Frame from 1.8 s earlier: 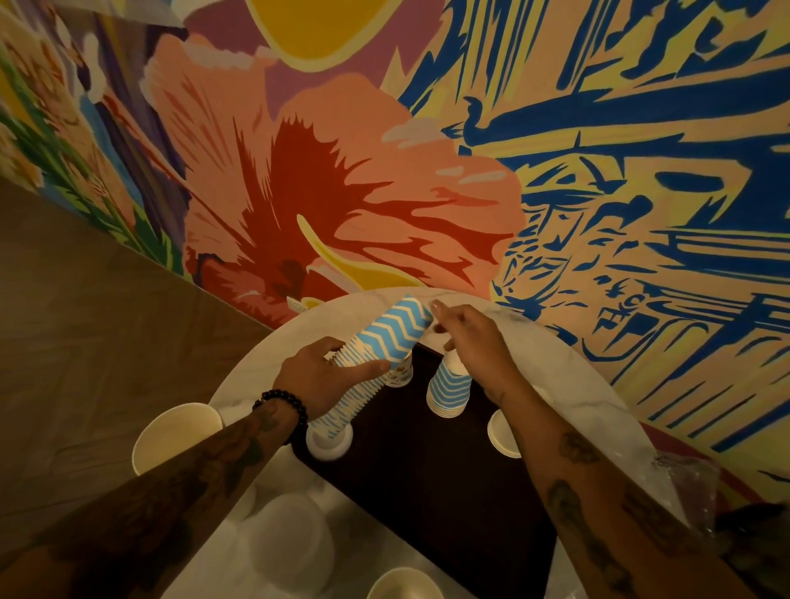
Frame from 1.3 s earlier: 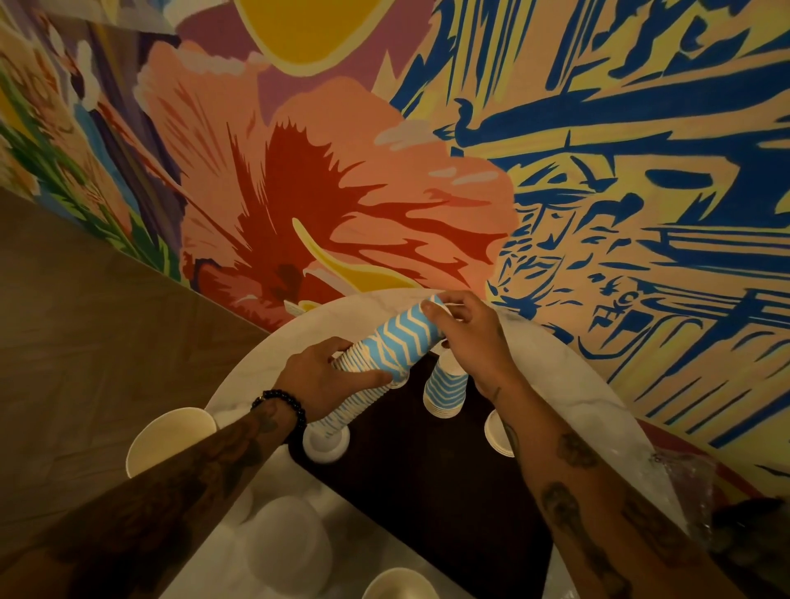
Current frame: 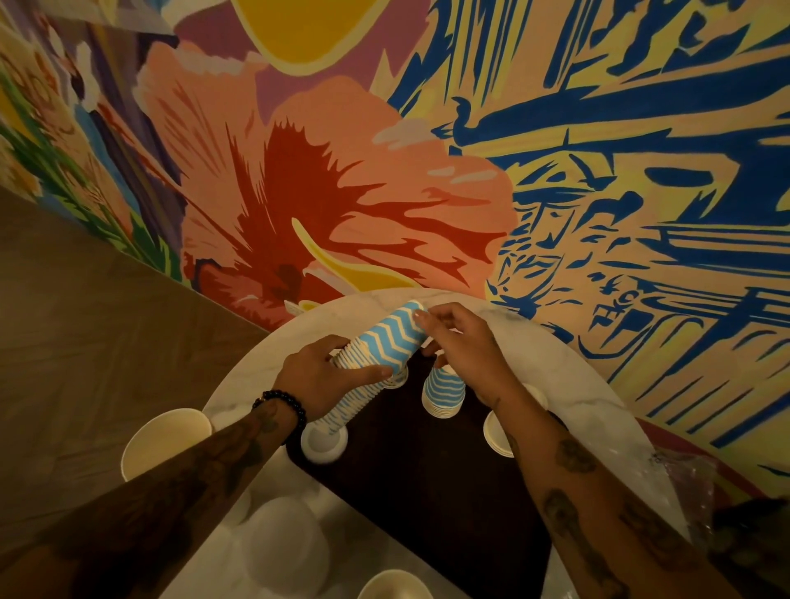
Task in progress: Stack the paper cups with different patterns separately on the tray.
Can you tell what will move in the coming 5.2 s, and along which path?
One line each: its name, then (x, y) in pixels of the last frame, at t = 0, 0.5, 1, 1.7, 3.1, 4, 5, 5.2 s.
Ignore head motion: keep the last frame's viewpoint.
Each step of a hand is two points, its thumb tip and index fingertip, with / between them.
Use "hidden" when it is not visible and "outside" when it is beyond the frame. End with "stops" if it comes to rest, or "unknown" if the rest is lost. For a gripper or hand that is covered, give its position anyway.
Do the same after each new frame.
stack of blue zigzag paper cups: (364, 369) (355, 375) (345, 365) (362, 370) (361, 364) (360, 369) (371, 364) (377, 371)
blue zigzag paper cup: (395, 333) (430, 309) (449, 357) (441, 383) hidden hidden hidden hidden
blue zigzag paper cup: hidden (380, 343) (368, 328) (394, 339) (444, 377) (444, 377) hidden hidden
blue zigzag paper cup: hidden hidden hidden hidden (387, 330) (448, 304) (445, 377) (445, 377)
blue zigzag paper cup: hidden hidden hidden hidden hidden (383, 340) (393, 335) (403, 341)
left hand: (395, 367)/(360, 348) (382, 363)/(347, 348) (364, 357)/(333, 347) (387, 375)/(352, 341) (374, 361)/(341, 338) (377, 367)/(346, 347) (382, 366)/(354, 345) (395, 372)/(369, 340)
right hand: (419, 311)/(423, 320) (452, 290)/(460, 289) (441, 349)/(459, 330) (403, 307)/(418, 314) (432, 301)/(437, 319) (472, 271)/(477, 274) (435, 303)/(439, 317) (418, 304)/(427, 312)

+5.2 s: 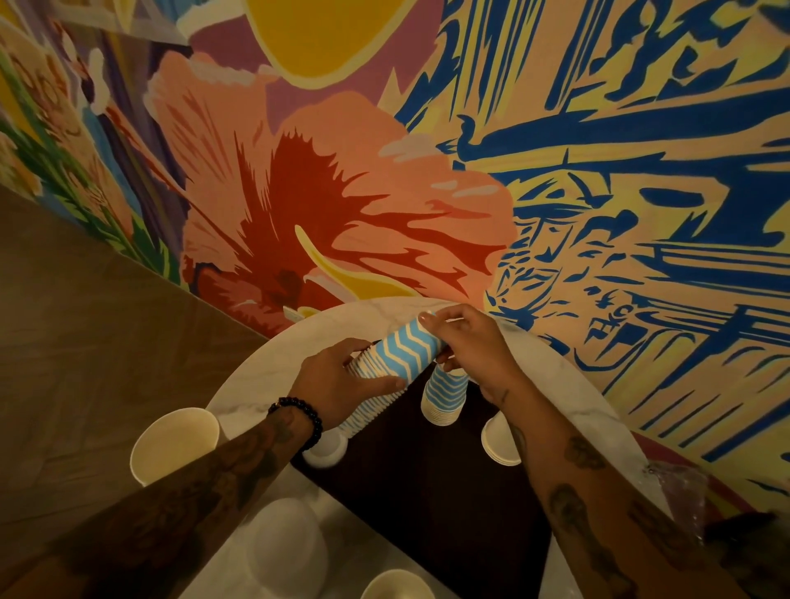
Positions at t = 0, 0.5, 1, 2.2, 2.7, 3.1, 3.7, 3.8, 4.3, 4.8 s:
stack of blue zigzag paper cups: (381, 375) (366, 369) (365, 366) (373, 379) (365, 367) (368, 365) (381, 373) (381, 373) (372, 375) (371, 365)
blue zigzag paper cup: (409, 347) (452, 308) (450, 368) (448, 381) hidden hidden hidden hidden hidden hidden
blue zigzag paper cup: hidden (387, 340) (385, 338) (420, 330) (457, 350) (449, 376) (446, 382) (446, 382) (446, 382) hidden
blue zigzag paper cup: hidden hidden hidden hidden (381, 341) (385, 338) (404, 350) (404, 350) (438, 318) (455, 359)
left hand: (399, 377)/(374, 345) (377, 366)/(350, 348) (374, 362)/(349, 346) (386, 380)/(362, 356) (373, 368)/(348, 352) (377, 365)/(352, 348) (398, 388)/(370, 344) (396, 392)/(367, 346) (396, 383)/(362, 356) (380, 371)/(354, 354)
right hand: (423, 312)/(431, 320) (473, 281)/(480, 280) (438, 355)/(456, 338) (437, 309)/(442, 306) (445, 337)/(464, 318) (445, 363)/(457, 349) (418, 317)/(426, 327) (420, 320)/(426, 329) (461, 293)/(466, 294) (444, 349)/(462, 331)

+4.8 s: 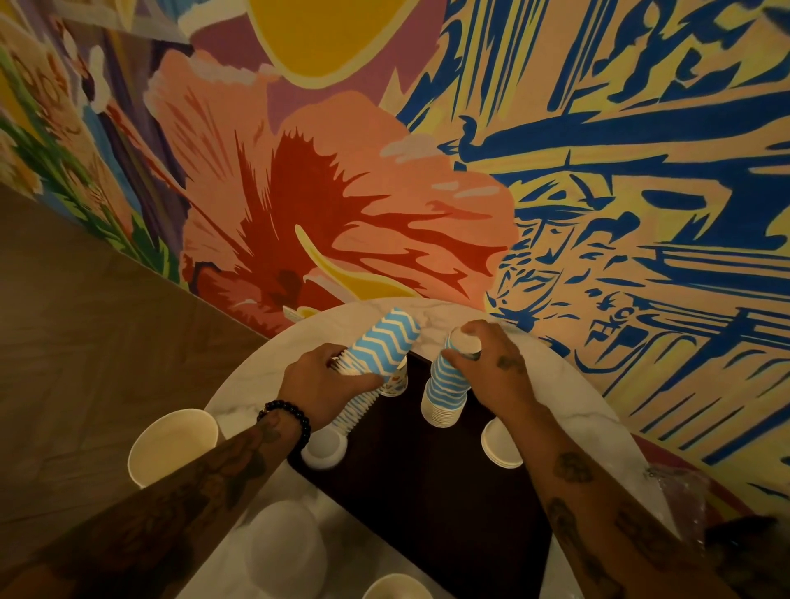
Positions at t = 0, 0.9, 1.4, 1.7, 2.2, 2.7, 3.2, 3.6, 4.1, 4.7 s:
stack of blue zigzag paper cups: (372, 367) (380, 381) (375, 368) (376, 367) (391, 375) (382, 379) (374, 375) (381, 373) (405, 366) (401, 359)
blue zigzag paper cup: (456, 361) (450, 379) hidden hidden hidden hidden hidden hidden hidden hidden
blue zigzag paper cup: (386, 342) (438, 328) (458, 353) (449, 375) (449, 381) (449, 381) hidden hidden hidden hidden
blue zigzag paper cup: hidden (395, 359) (390, 341) (389, 340) (411, 350) (455, 317) (455, 359) (450, 372) hidden hidden
blue zigzag paper cup: hidden hidden hidden hidden hidden (399, 355) (388, 351) (393, 349) (410, 325) (396, 318)
left hand: (380, 373)/(354, 355) (392, 381)/(373, 371) (381, 369)/(361, 367) (380, 368)/(361, 367) (407, 386)/(385, 365) (397, 384)/(372, 370) (382, 377)/(360, 366) (386, 378)/(366, 367) (399, 348)/(413, 375) (413, 358)/(418, 362)
right hand: (444, 351)/(462, 332) (458, 294)/(467, 299) (445, 336)/(471, 324) (445, 341)/(459, 342) (421, 317)/(430, 322) (476, 289)/(483, 292) (447, 346)/(468, 329) (443, 343)/(454, 334) (403, 340)/(413, 327) (406, 336)/(407, 337)

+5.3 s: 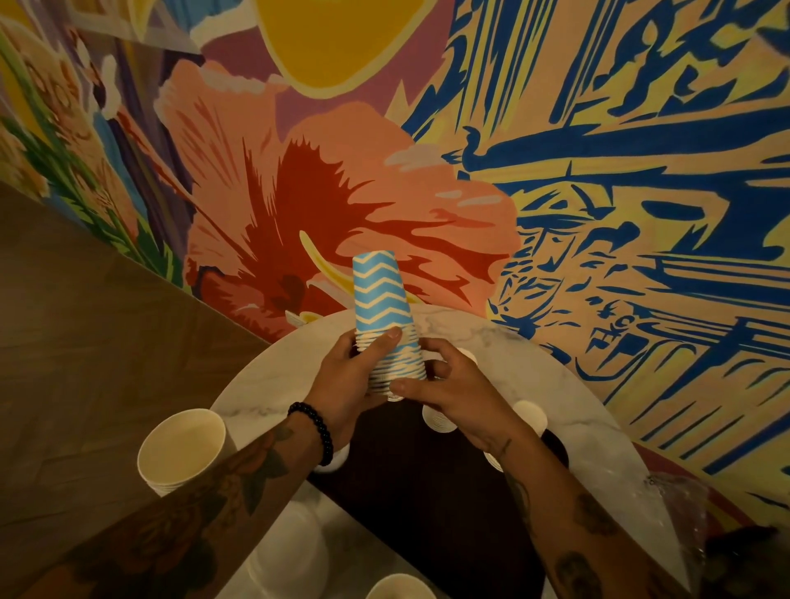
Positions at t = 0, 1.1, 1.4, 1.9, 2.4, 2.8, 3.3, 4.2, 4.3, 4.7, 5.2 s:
stack of blue zigzag paper cups: (385, 325) (399, 359) (387, 358) (377, 353) (384, 356) (399, 365) (390, 377) (367, 352) (372, 353) (399, 361) (398, 369)
blue zigzag paper cup: (379, 289) (414, 338) (453, 300) (455, 362) (450, 382) (450, 382) (450, 382) hidden hidden hidden hidden
blue zigzag paper cup: hidden hidden (397, 340) (384, 333) (394, 336) (413, 346) (414, 351) (460, 364) (456, 372) (451, 381) (451, 381)
blue zigzag paper cup: hidden hidden hidden hidden hidden hidden hidden (366, 323) (374, 325) (412, 341) (411, 351)
left hand: (398, 331)/(392, 328) (414, 391)/(389, 342) (396, 384)/(362, 343) (387, 375)/(359, 352) (394, 380)/(364, 351) (410, 393)/(381, 352) (402, 402)/(378, 362) (372, 357)/(376, 368) (378, 360)/(379, 366) (419, 388)/(391, 353) (406, 396)/(386, 356)
right hand: (394, 388)/(404, 346) (434, 308)/(443, 298) (477, 275)/(491, 271) (447, 351)/(471, 334) (456, 311)/(461, 323) (415, 321)/(426, 325) (417, 333)/(426, 327) (444, 359)/(473, 329) (450, 348)/(477, 324) (420, 310)/(432, 315) (417, 319)/(429, 326)

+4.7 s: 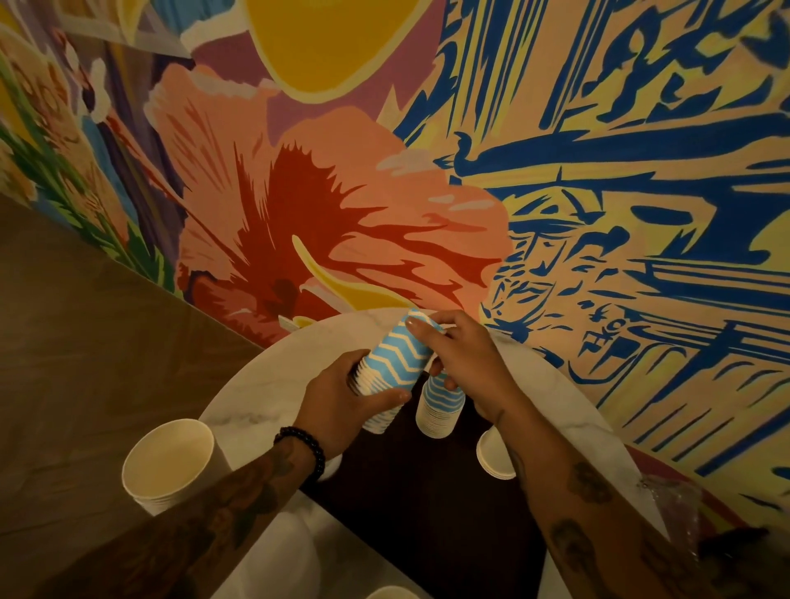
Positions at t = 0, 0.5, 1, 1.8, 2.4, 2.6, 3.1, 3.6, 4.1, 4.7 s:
stack of blue zigzag paper cups: (391, 368) (391, 376) (383, 385) (372, 370) (384, 379) (384, 381) (359, 364) (372, 358) (423, 371) (401, 313)
blue zigzag paper cup: (404, 348) (402, 358) (439, 321) (438, 388) (438, 388) (438, 388) hidden hidden hidden hidden
blue zigzag paper cup: hidden hidden (391, 368) (375, 345) (396, 362) (407, 352) (459, 341) (449, 379) hidden hidden
blue zigzag paper cup: hidden hidden hidden hidden hidden hidden (365, 347) (379, 340) (438, 358) (482, 310)
left hand: (411, 395)/(383, 360) (398, 403)/(378, 363) (391, 404)/(374, 385) (380, 386)/(370, 388) (394, 410)/(368, 372) (397, 409)/(371, 375) (371, 386)/(347, 380) (380, 384)/(356, 360) (426, 403)/(404, 354) (403, 339)/(388, 314)
right hand: (412, 316)/(424, 321) (408, 326)/(421, 332) (457, 297)/(464, 295) (441, 338)/(468, 318) (403, 331)/(416, 333) (414, 324)/(424, 327) (449, 334)/(473, 309) (445, 332)/(467, 315) (447, 333)/(457, 333) (479, 301)/(515, 287)

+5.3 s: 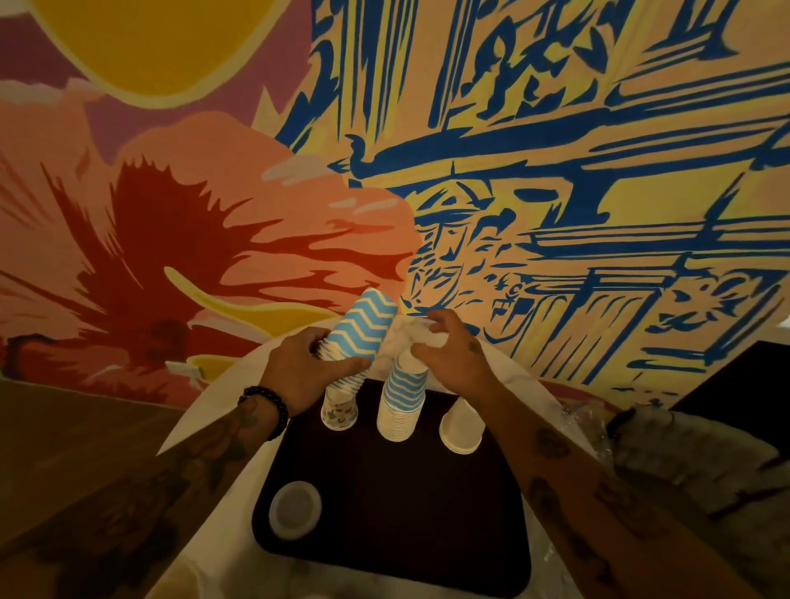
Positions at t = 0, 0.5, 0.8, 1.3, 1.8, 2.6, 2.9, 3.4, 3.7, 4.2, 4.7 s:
stack of blue zigzag paper cups: (357, 337) (379, 347) (372, 348) (337, 339) (345, 334) (377, 347) (346, 337) (350, 330) (362, 340) (384, 355) (346, 337)
blue zigzag paper cup: (365, 322) (389, 335) (392, 325) (414, 320) (402, 376) (400, 379) (400, 379) hidden hidden hidden hidden
blue zigzag paper cup: hidden hidden hidden (343, 328) (347, 323) (385, 334) (424, 297) (401, 366) (401, 378) stops
blue zigzag paper cup: hidden hidden hidden hidden hidden hidden (353, 327) (355, 318) (369, 329) (395, 343) (430, 306)
left hand: (370, 361)/(346, 341) (386, 381)/(369, 346) (381, 374)/(364, 344) (347, 364)/(322, 345) (353, 364)/(327, 338) (381, 380)/(367, 344) (356, 367)/(335, 344) (359, 356)/(340, 340) (370, 368)/(353, 346) (392, 390)/(378, 348) (351, 365)/(331, 343)
right hand: (410, 342)/(425, 314) (398, 310)/(413, 305) (404, 302)/(420, 295) (409, 314)/(436, 288) (403, 355)/(425, 327) (400, 301)/(415, 304) (439, 266)/(459, 271) (389, 357)/(415, 342) (408, 327)/(420, 333) (406, 309)/(418, 313) (444, 282)/(460, 279)

